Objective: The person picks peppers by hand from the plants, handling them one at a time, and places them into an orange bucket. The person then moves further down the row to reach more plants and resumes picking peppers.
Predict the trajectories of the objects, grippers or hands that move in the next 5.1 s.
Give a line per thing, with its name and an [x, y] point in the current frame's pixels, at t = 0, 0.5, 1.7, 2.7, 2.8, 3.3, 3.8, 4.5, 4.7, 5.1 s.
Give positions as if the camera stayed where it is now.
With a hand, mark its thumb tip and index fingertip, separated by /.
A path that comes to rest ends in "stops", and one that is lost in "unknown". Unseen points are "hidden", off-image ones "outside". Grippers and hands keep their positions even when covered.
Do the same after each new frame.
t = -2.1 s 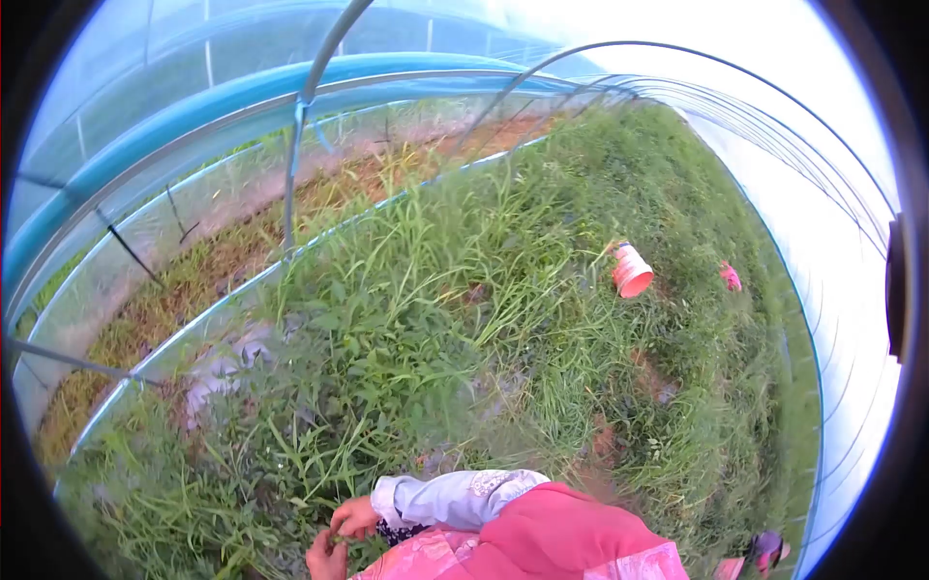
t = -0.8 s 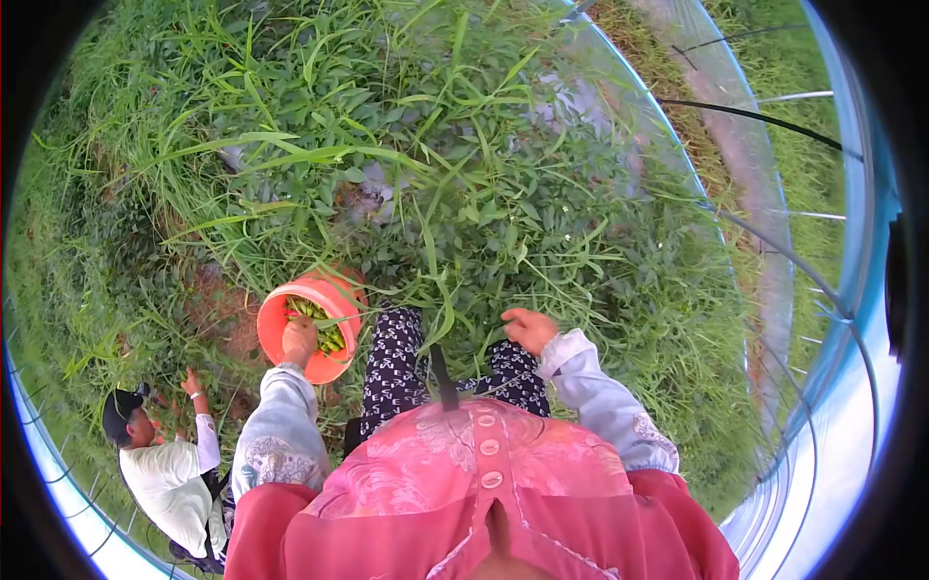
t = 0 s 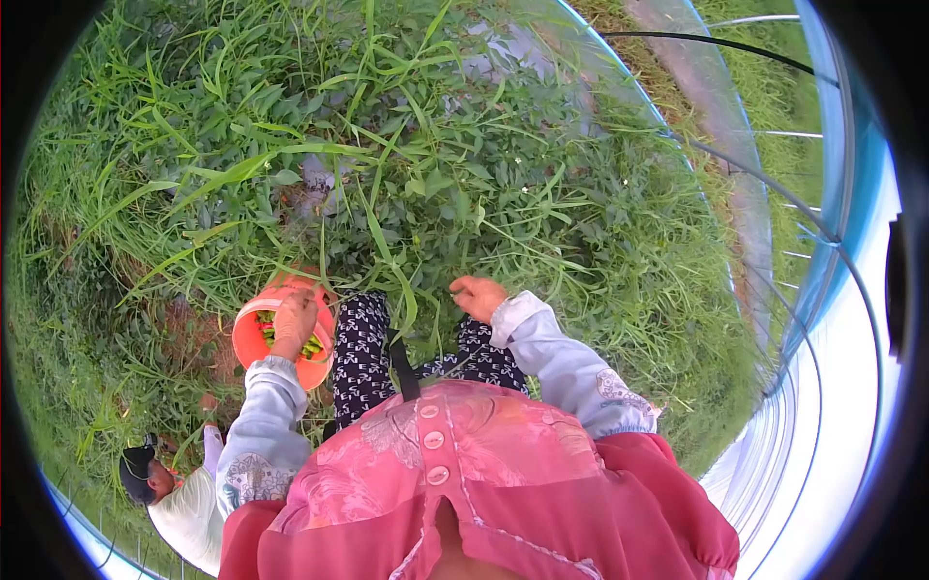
orange plastic bucket: [285, 333] [281, 335] hidden [340, 267] stops
left hand: [311, 303]/[311, 295] [277, 292]/[279, 285] [466, 113]/[467, 107] [406, 141]/[405, 133] [425, 131]/[426, 122] [416, 114]/[423, 108] [404, 105]/[411, 99] [379, 127]/[376, 126] [387, 124]/[390, 117] [385, 131]/[391, 125]
right hand: [456, 298]/[453, 286] [433, 310]/[433, 298] [410, 239]/[406, 232] [403, 156]/[405, 133] [394, 154]/[396, 133] [393, 159]/[396, 136] [390, 163]/[392, 138] [386, 164]/[378, 152] [457, 130]/[453, 121] [449, 126]/[443, 116]

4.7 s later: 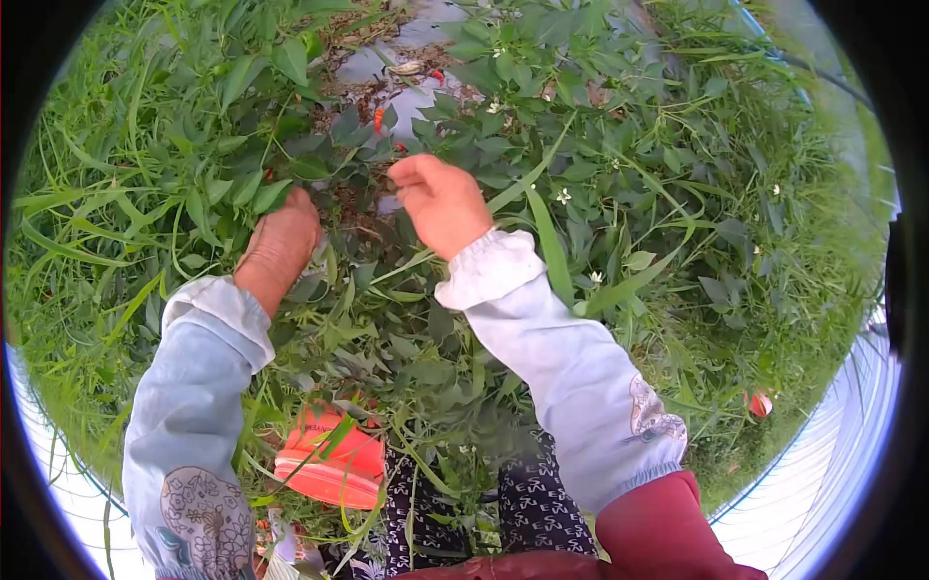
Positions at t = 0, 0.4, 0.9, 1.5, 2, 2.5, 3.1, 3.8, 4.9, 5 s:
handful of green and red peppers: hidden hidden hidden [478, 259] [478, 285] [478, 312] hidden hidden hidden hidden
left hand: [294, 232]/[297, 211] [294, 248]/[300, 231] [296, 258]/[296, 246] [414, 243]/[432, 205] [527, 366]/[525, 336] [485, 329]/[476, 291] [336, 200]/[337, 177] [233, 288]/[227, 265] [187, 257]/[177, 238] [200, 267]/[190, 246]
right hand: [407, 197]/[393, 180] [408, 169]/[392, 153] [413, 169]/[415, 150] [473, 184]/[473, 155] [488, 226]/[487, 195] [514, 222]/[510, 207] [493, 271]/[468, 232] [352, 141]/[346, 104] [262, 186]/[263, 179] [258, 157]/[260, 150]

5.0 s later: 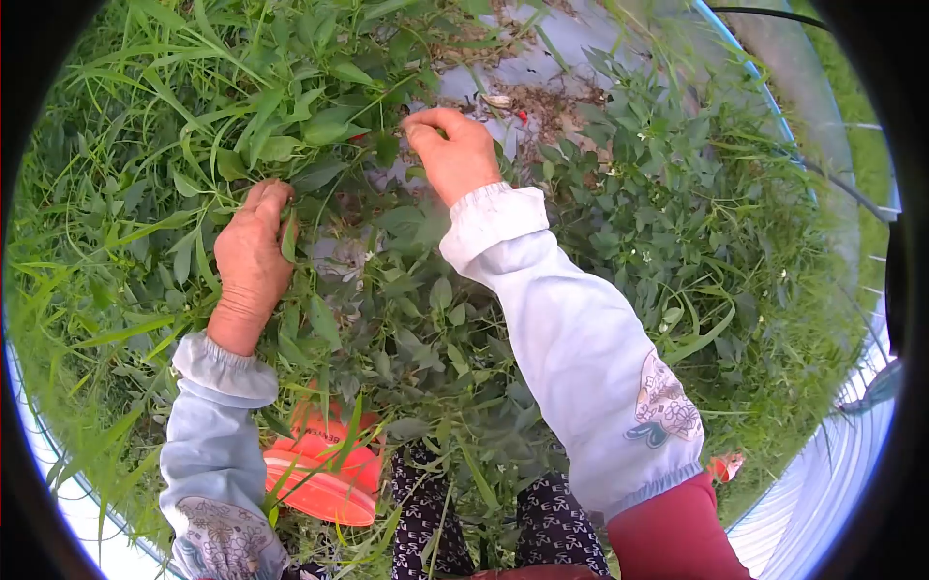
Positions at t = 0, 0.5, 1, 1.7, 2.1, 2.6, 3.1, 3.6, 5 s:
handful of green and red peppers: hidden hidden [435, 306] [380, 256] [357, 234] [391, 253] hidden hidden hidden
handful of green peppers: hidden hidden hidden hidden hidden [493, 158] [539, 184] [482, 139] [508, 125]
left hand: [287, 222]/[288, 193] [377, 303]/[386, 273] [418, 307]/[427, 276] [405, 189]/[388, 155] [383, 192]/[386, 175] [423, 251]/[417, 216] [504, 268]/[498, 237] [520, 258]/[518, 222] [407, 141]/[399, 133]
right hand: [411, 130]/[406, 125] [433, 161]/[433, 149] [437, 177]/[435, 163] [471, 194]/[462, 168] [478, 201]/[467, 172] [498, 161]/[498, 146] [556, 162]/[552, 146] [462, 146]/[460, 133] [490, 145]/[490, 137]

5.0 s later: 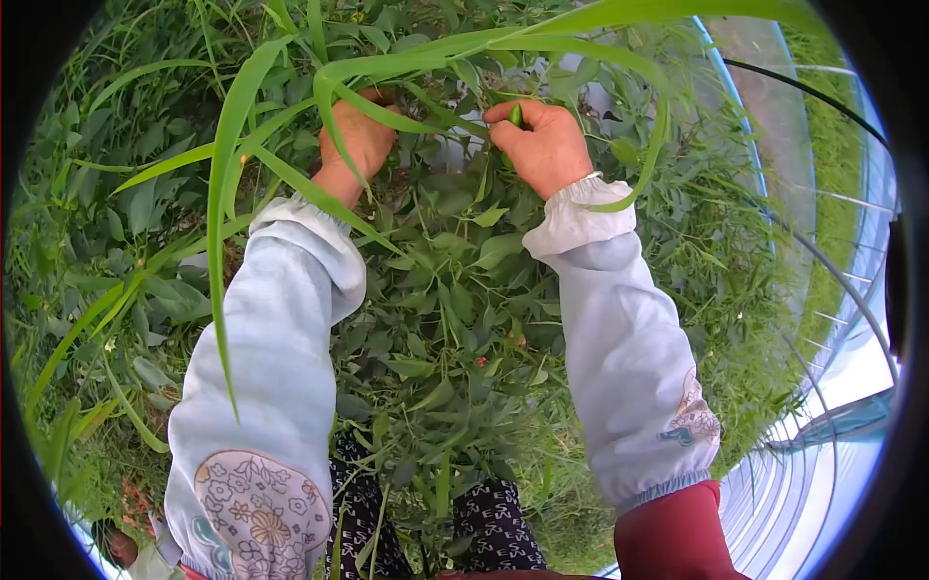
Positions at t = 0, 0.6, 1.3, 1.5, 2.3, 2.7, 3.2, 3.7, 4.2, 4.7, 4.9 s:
orange plastic bucket: [211, 468] [211, 468] [211, 468] [211, 468] [211, 468] [211, 468] [211, 468] [223, 472] [223, 474] [146, 399] [164, 408]
handful of green and red peppers: hidden hidden [290, 300] [282, 362] [348, 503] [332, 536] [211, 504] hidden hidden hidden hidden
handful of green peppers: [515, 117] [503, 166] [485, 236] [526, 271] [377, 493] [363, 430] [236, 507] hidden hidden hidden hidden
left hand: [399, 111]/[391, 102] [383, 136]/[380, 130] [286, 253]/[300, 252] [280, 325]/[291, 316] [347, 512]/[348, 486] [341, 531]/[347, 512] [218, 505]/[218, 495] [207, 464]/[192, 440] [183, 482]/[181, 461] [108, 405]/[102, 390] [108, 404]/[99, 390]
right hand: [492, 134]/[491, 126] [405, 177]/[405, 148] [484, 192]/[455, 196] [539, 224]/[502, 222] [378, 509]/[373, 492] [363, 448]/[367, 431] [230, 510]/[227, 492] [320, 510]/[314, 488] [337, 502]/[331, 483] [333, 488]/[331, 472] [312, 479]/[308, 462]

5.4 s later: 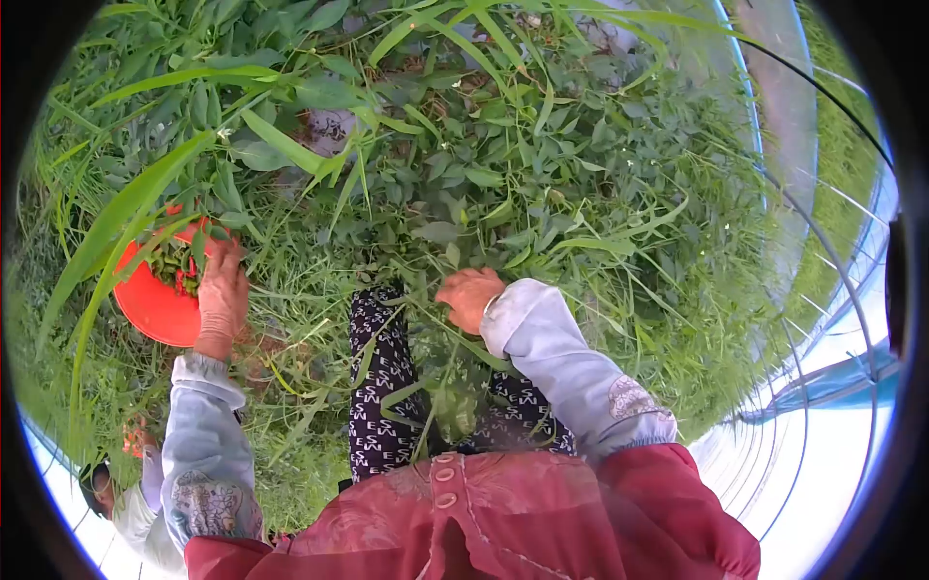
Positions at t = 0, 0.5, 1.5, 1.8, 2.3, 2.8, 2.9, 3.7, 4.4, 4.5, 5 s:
orange plastic bucket: [174, 281] [170, 305] stops
left hand: [234, 273]/[236, 250] [386, 221]/[391, 196] [111, 139]/[126, 88] [127, 158]/[142, 116] [148, 169]/[160, 132] [206, 62]/[198, 31] [210, 55]/[201, 26] outside outside outside outside
right hand: [458, 317]/[442, 301] [524, 315]/[499, 288] [485, 279]/[488, 241] [377, 174]/[380, 153] outside outside outside outside outside outside outside

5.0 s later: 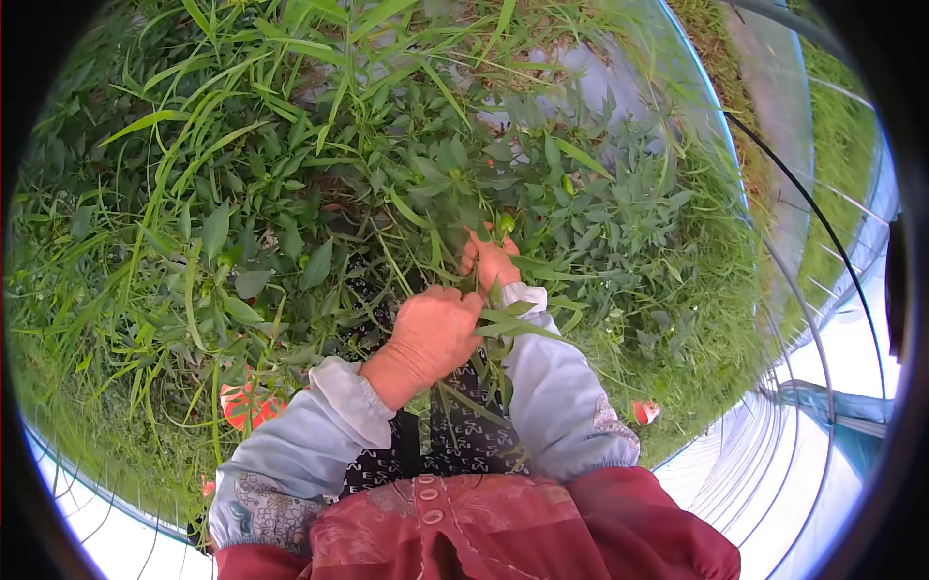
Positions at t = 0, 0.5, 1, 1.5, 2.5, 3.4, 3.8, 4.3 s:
green pepper: [417, 268] [342, 260] [158, 106] hidden hidden hidden hidden hidden
left hand: [468, 333]/[463, 311] [385, 262]/[394, 219] [214, 41]/outside [410, 200]/[434, 178] [439, 269]/[438, 251] [390, 203]/[387, 198] [341, 149]/[334, 126] [437, 160]/[427, 142]
right hand: [470, 230]/[478, 226] [488, 234]/[492, 229] [500, 239]/[489, 238] [495, 249]/[496, 241] [427, 172]/[436, 135] [447, 161]/[452, 151] [465, 164]/[464, 156] [446, 158]/[440, 147]

